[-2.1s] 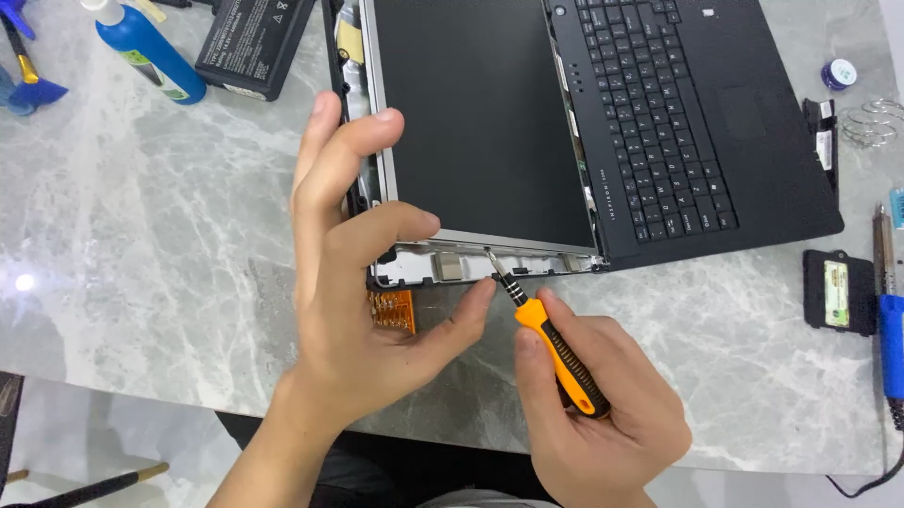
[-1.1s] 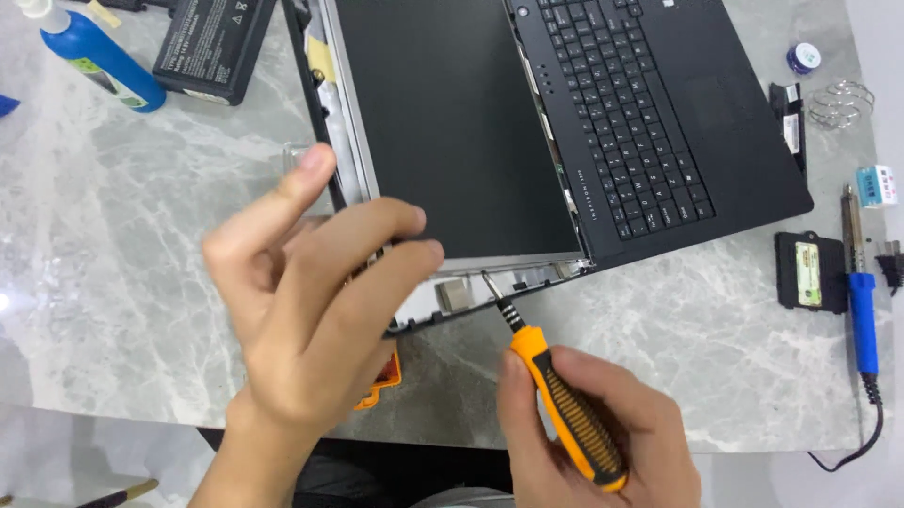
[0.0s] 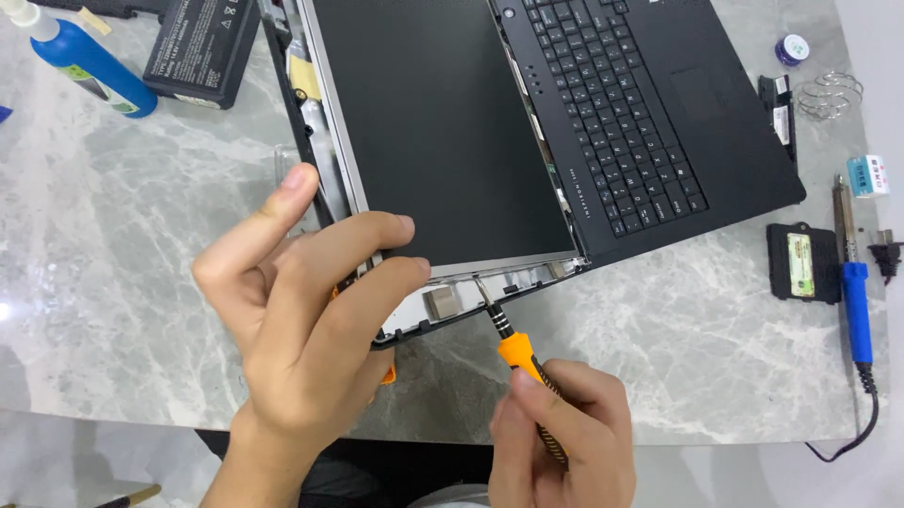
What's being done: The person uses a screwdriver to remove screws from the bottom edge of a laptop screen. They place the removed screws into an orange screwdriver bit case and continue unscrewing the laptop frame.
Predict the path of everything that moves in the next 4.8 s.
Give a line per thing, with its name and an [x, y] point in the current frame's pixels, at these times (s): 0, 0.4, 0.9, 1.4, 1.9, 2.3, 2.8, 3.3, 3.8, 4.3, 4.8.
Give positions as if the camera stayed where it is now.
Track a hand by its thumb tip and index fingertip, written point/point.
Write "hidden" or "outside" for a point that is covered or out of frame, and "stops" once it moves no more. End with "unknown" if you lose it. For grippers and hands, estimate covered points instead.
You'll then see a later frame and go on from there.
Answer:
orange and black screwdriver: [527, 370] [531, 375] [533, 370] [526, 366] [551, 392] [479, 437] [471, 399] [451, 372] [415, 364] [435, 343] [454, 353]
small metal screwdriver bit: [483, 291] [482, 290] [482, 290] [482, 292] [498, 319] [412, 429] hidden hidden hidden [410, 365] hidden
left hand: [351, 247]/[418, 260] [359, 244]/[418, 260] [349, 248]/[415, 262] [352, 253]/[414, 264] [342, 284]/[396, 250] [414, 434]/[421, 417] [276, 336]/[315, 357] [273, 297]/[306, 309] [361, 377]/[386, 389] [402, 378]/[407, 365] [315, 330]/[322, 334]
right hand: [514, 389]/[513, 376] [522, 395]/[546, 376] [561, 401]/[551, 336] [515, 380]/[528, 348] [549, 401]/[563, 373] [490, 429]/[478, 426] [476, 395]/[466, 393] [445, 369]/[438, 365] [395, 395]/[393, 368] [422, 365]/[414, 346] [435, 354]/[422, 342]

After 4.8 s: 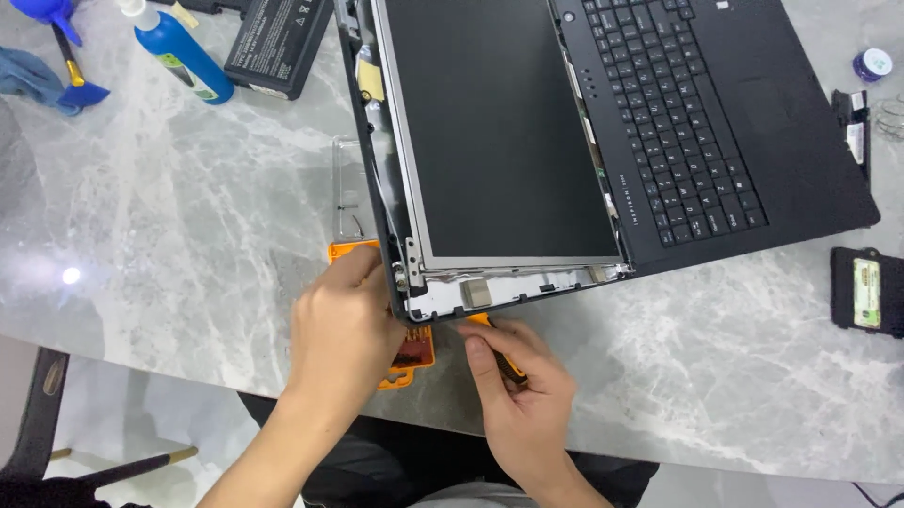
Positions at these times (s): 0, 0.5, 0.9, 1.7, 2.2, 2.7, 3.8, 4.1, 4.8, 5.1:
orange and black screwdriver: [492, 343] [496, 346] [499, 347] [497, 348] [497, 348] [494, 356] [570, 427] [550, 406] [514, 369] [515, 368]
orange screwdriver bit case: [410, 346] [410, 346] [388, 340] stops
left hand: [360, 309]/[367, 313] [393, 282]/[392, 287] [377, 296]/[377, 305] [364, 299]/[356, 308] [373, 286]/[369, 295] [378, 325]/[387, 326] [565, 439]/[569, 417] [576, 463]/[593, 442] [367, 276]/[369, 277] [373, 276]/[378, 288]
right hand: [473, 342]/[460, 329] [474, 343]/[460, 326] [474, 342]/[461, 330] [474, 342]/[460, 332] [474, 342]/[461, 330] [481, 364]/[481, 325] [592, 423]/[549, 412] [579, 441]/[559, 418] [514, 371]/[497, 346] [515, 370]/[498, 344]

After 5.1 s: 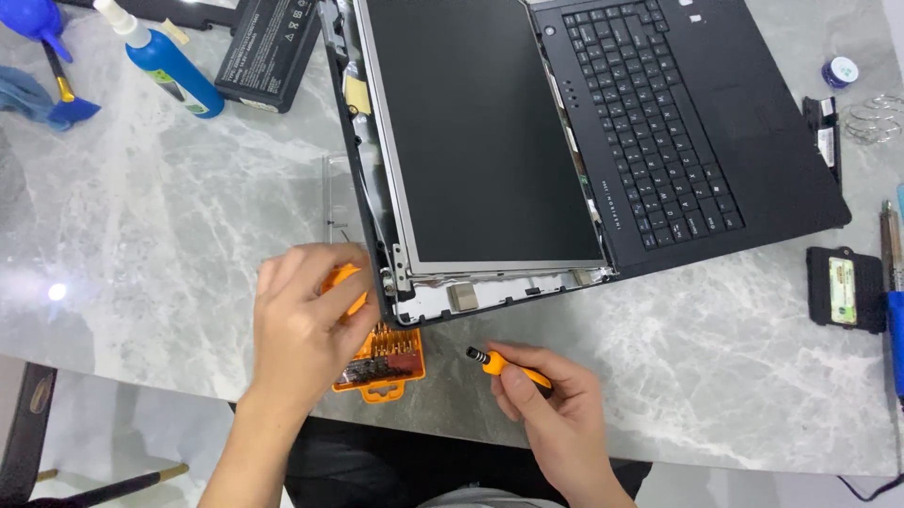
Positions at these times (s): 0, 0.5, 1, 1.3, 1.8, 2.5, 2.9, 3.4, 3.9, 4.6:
orange screwdriver bit case: [381, 336] [381, 336] [383, 340] [379, 336] [364, 324] [378, 326] [379, 325] [379, 325] [382, 323] [387, 326]
left hand: [365, 281]/[369, 292] [370, 288]/[363, 310] [383, 292]/[384, 295] [380, 287]/[384, 284] [420, 376]/[309, 279] [400, 363]/[350, 291] [328, 341]/[322, 305] [373, 367]/[370, 348] [384, 369]/[386, 355] [379, 364]/[385, 354]

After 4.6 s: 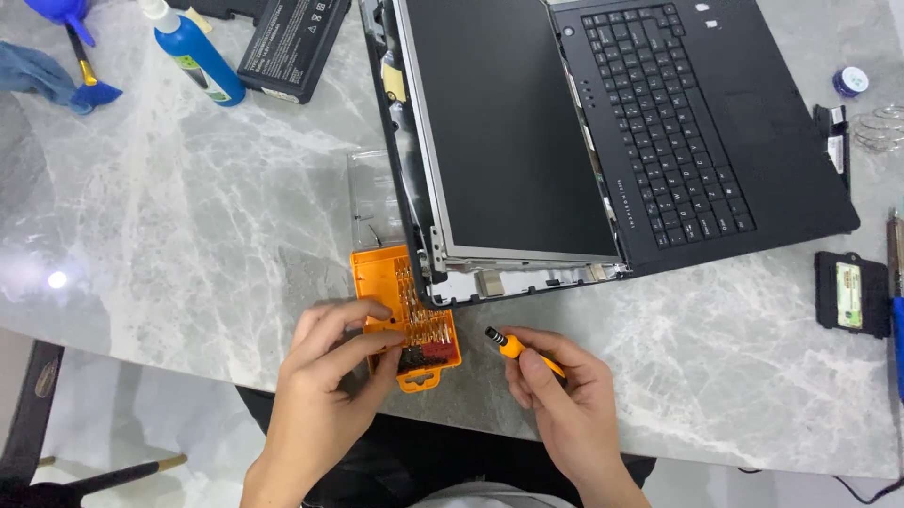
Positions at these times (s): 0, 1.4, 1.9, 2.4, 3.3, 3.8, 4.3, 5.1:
left hand: [396, 351]/[404, 341] [416, 355]/[415, 335] [393, 348]/[398, 341] [414, 341]/[413, 336] [394, 323]/[399, 315] [401, 326]/[402, 316] [406, 324]/[409, 311] [422, 309]/[420, 320]

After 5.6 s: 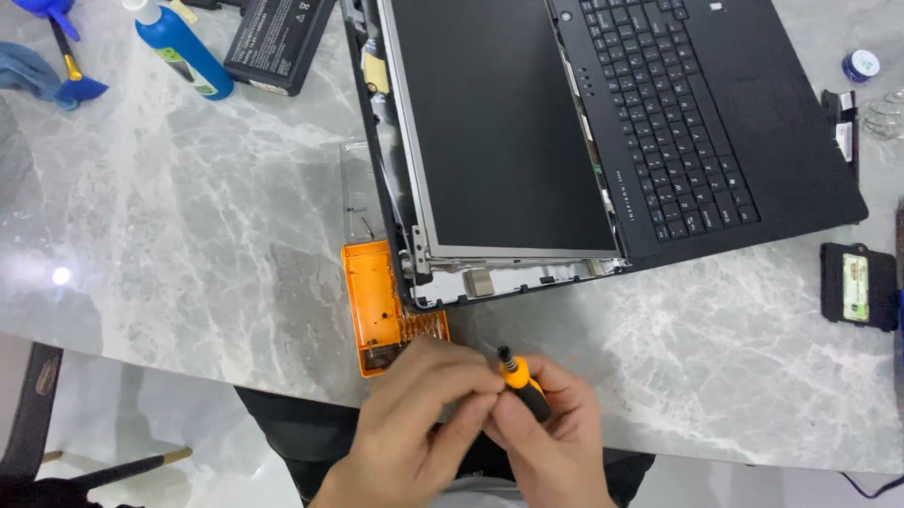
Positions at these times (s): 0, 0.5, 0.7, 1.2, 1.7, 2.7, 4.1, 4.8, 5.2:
orange and black screwdriver: [523, 381] [569, 392] [565, 397] [551, 421] [546, 416] [558, 402] [617, 337] [588, 336] [590, 339]
small metal screwdriver bit: hidden hidden hidden [510, 401] [497, 392] [503, 378] [550, 297] [525, 272] [527, 274]
left hand: [485, 397]/[497, 380] [544, 431]/[548, 411] [541, 434]/[546, 418] [502, 405]/[498, 397] [492, 390]/[492, 380] [480, 373]/[486, 374] unknown
right hand: [505, 404]/[495, 373] [544, 417]/[533, 420] [542, 425]/[527, 429] [555, 442]/[500, 396] [551, 413]/[511, 401] [553, 405]/[525, 387] [619, 338]/[612, 320] [577, 329]/[587, 311] [576, 333]/[585, 315]

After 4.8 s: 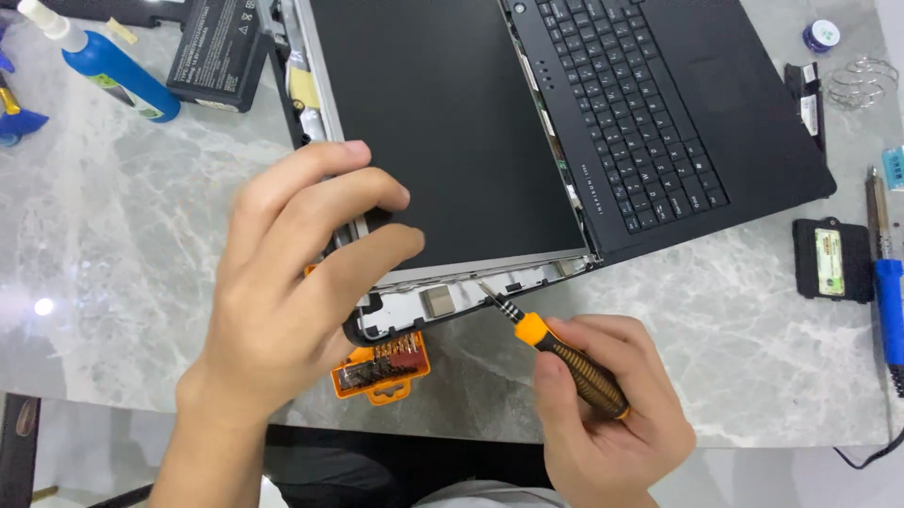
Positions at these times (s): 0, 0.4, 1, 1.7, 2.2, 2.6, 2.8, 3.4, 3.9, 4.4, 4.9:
orange and black screwdriver: [558, 356] [559, 358] [555, 358] [554, 362] [556, 366] [556, 372] [555, 372] [554, 364] [549, 366] [540, 373] [534, 373]
left hand: [366, 226]/[412, 232] [356, 252]/[397, 218] [317, 231]/[394, 216] [333, 211]/[404, 223] [398, 238]/[344, 241] [353, 214]/[401, 237] [337, 214]/[376, 235] [333, 219]/[369, 239] [347, 223]/[369, 236] [347, 237]/[372, 233] [356, 234]/[374, 235]
right hand: [545, 349]/[555, 328] [544, 354]/[553, 332] [544, 353]/[555, 331] [539, 355]/[553, 334] [542, 359]/[557, 338] [544, 367]/[555, 344] [543, 368]/[553, 347] [545, 359]/[559, 338] [537, 361]/[553, 339] [524, 378]/[546, 349] [545, 393]/[534, 352]

